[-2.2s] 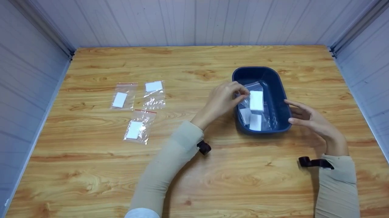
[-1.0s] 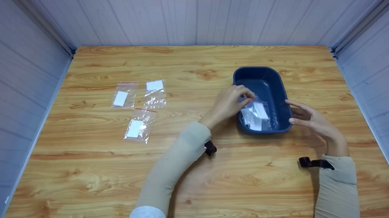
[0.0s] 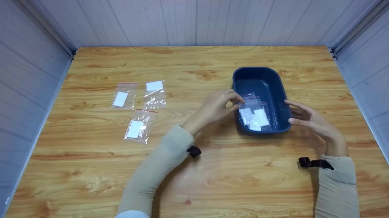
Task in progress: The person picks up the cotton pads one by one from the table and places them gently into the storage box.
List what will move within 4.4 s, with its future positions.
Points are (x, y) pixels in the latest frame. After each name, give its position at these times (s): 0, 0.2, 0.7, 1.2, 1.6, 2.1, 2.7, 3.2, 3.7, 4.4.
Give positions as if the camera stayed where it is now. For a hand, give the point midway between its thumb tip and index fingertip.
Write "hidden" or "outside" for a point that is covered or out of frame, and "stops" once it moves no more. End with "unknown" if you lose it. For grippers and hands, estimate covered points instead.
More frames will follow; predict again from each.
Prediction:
left hand: (240, 104) (237, 107) (227, 112) (213, 114) (201, 112) (183, 112) (167, 113) (157, 117) (148, 114) (145, 113)

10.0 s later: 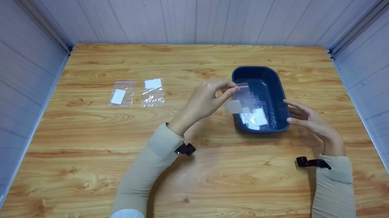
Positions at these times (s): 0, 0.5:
cotton pad in clear zip bag: (239, 99) (253, 99)
left hand: (235, 89) (251, 88)

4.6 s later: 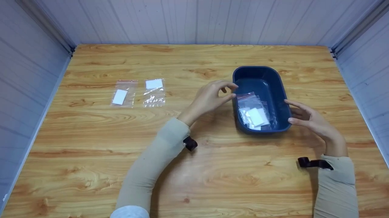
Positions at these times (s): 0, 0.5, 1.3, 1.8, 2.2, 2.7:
left hand: (235, 90) (221, 92) (198, 95) (184, 94) (173, 93) (164, 95)

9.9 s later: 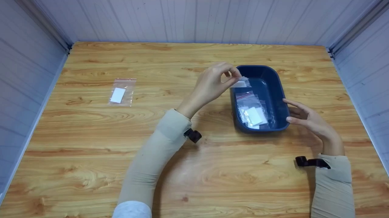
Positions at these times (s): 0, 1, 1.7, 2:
cotton pad in clear zip bag: (241, 82) (257, 90) (254, 95) (252, 98)
left hand: (236, 77) (257, 84) (255, 88) (254, 90)

